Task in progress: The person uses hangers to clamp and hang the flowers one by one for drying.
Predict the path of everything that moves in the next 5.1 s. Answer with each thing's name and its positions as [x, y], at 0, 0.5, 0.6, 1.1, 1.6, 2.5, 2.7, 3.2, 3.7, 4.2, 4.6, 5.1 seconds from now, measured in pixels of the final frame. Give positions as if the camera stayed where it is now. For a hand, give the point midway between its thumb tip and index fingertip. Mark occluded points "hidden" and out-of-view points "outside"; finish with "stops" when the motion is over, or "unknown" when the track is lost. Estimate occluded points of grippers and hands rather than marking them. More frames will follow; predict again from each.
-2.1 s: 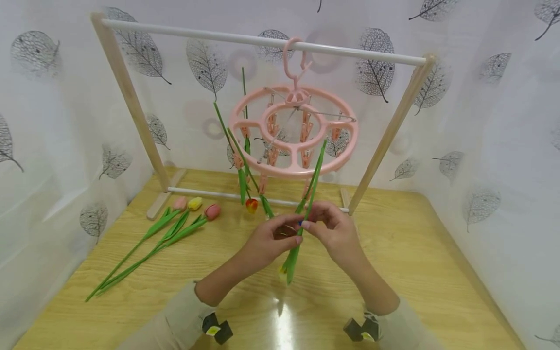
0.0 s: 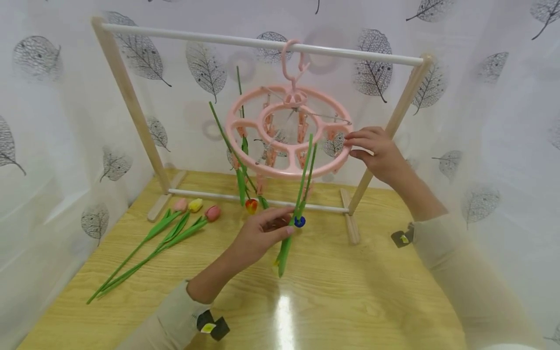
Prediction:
yellow tulip: [293, 219] [288, 217] [286, 216] [283, 211] [280, 209] [280, 209] [281, 209] [281, 210] [282, 211] stops
left hand: [295, 220] [290, 215] [288, 213] [284, 209] [282, 206] [281, 205] [282, 206] [282, 207] [283, 210] stops
right hand: [347, 148] [334, 162] [330, 164] [313, 172] [287, 175] [290, 174] [294, 174] [336, 174] [316, 184] [320, 191] [319, 196] [309, 201]

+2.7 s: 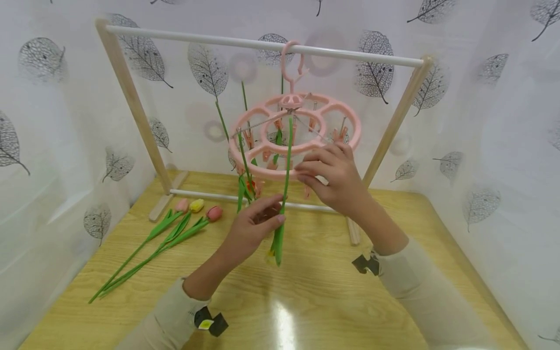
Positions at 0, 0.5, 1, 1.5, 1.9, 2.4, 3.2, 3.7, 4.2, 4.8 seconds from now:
left hand: [283, 207] [284, 208] [285, 210] [285, 214] [285, 213] [287, 213] stops
right hand: [296, 175] [337, 175] [317, 185] [321, 192] [321, 197] [311, 202] [308, 204] stops

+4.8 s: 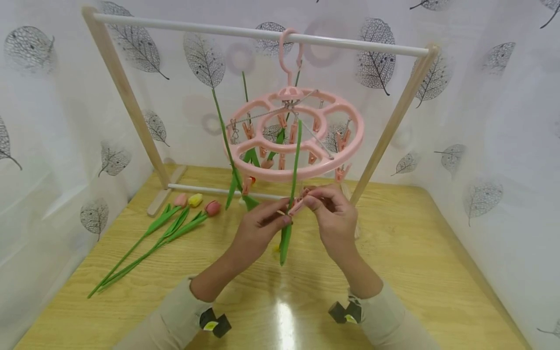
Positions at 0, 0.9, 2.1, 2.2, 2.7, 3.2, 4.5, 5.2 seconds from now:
yellow tulip: [290, 211] [302, 203] [293, 196] stops
left hand: [289, 210] [294, 208] [285, 211] [277, 214] [224, 226] [156, 230] [133, 237] [138, 234]
right hand: [306, 199] [312, 186] [343, 173] [351, 167] [352, 141] [346, 150] [340, 154] [338, 154]

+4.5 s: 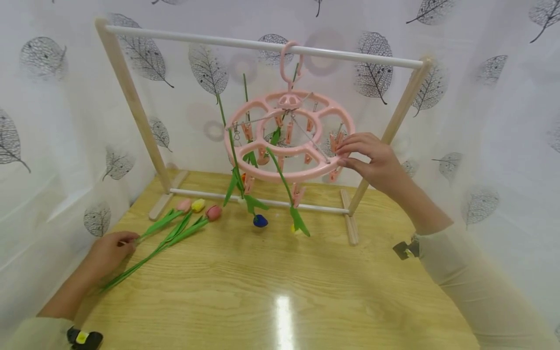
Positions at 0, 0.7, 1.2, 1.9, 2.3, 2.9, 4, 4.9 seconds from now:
pale pink tulip: [140, 239] [145, 234] [183, 247] [233, 250] [257, 240] [292, 232] [302, 220] [309, 226]
left hand: [135, 240] [140, 237] [180, 251] [233, 253] [257, 245] [289, 237] [267, 217] [258, 189]
right hand: [339, 160] [337, 160] [337, 160] [336, 160] [341, 175] [300, 231] [305, 220] [305, 224]

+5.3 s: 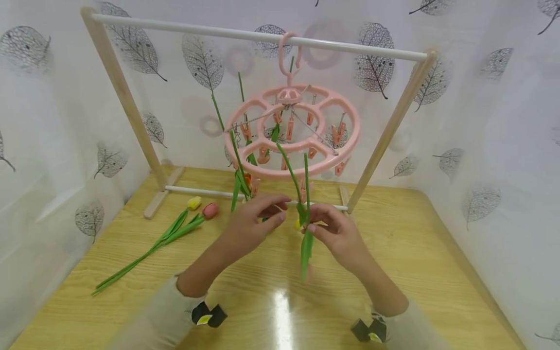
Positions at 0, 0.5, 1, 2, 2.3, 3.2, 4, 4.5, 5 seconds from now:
left hand: [288, 209] [302, 216] [306, 221] [307, 229] [306, 229] [307, 230] [303, 224] stops
right hand: [307, 221] [303, 222] [302, 222] [312, 216] [315, 215] [317, 215] [350, 183] [356, 158] [350, 160]

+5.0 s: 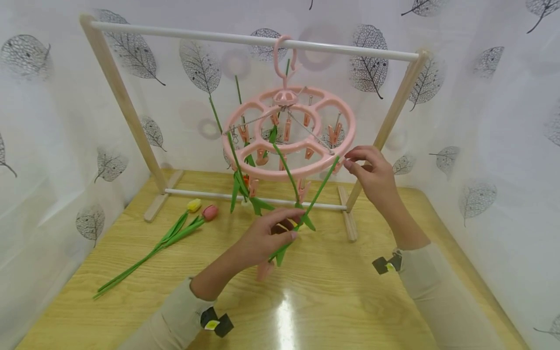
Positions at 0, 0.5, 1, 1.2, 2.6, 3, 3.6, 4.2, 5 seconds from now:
pale pink tulip: [297, 227] [297, 227] [296, 226] [294, 224] [272, 200] [275, 202] [277, 204] stops
left hand: [302, 224] [302, 223] [300, 221] [299, 218] [273, 194] [276, 196] [279, 198] stops
right hand: [346, 159] [342, 164] [340, 172] [337, 177] [291, 188] [293, 188] [293, 189] [291, 186] [337, 155]

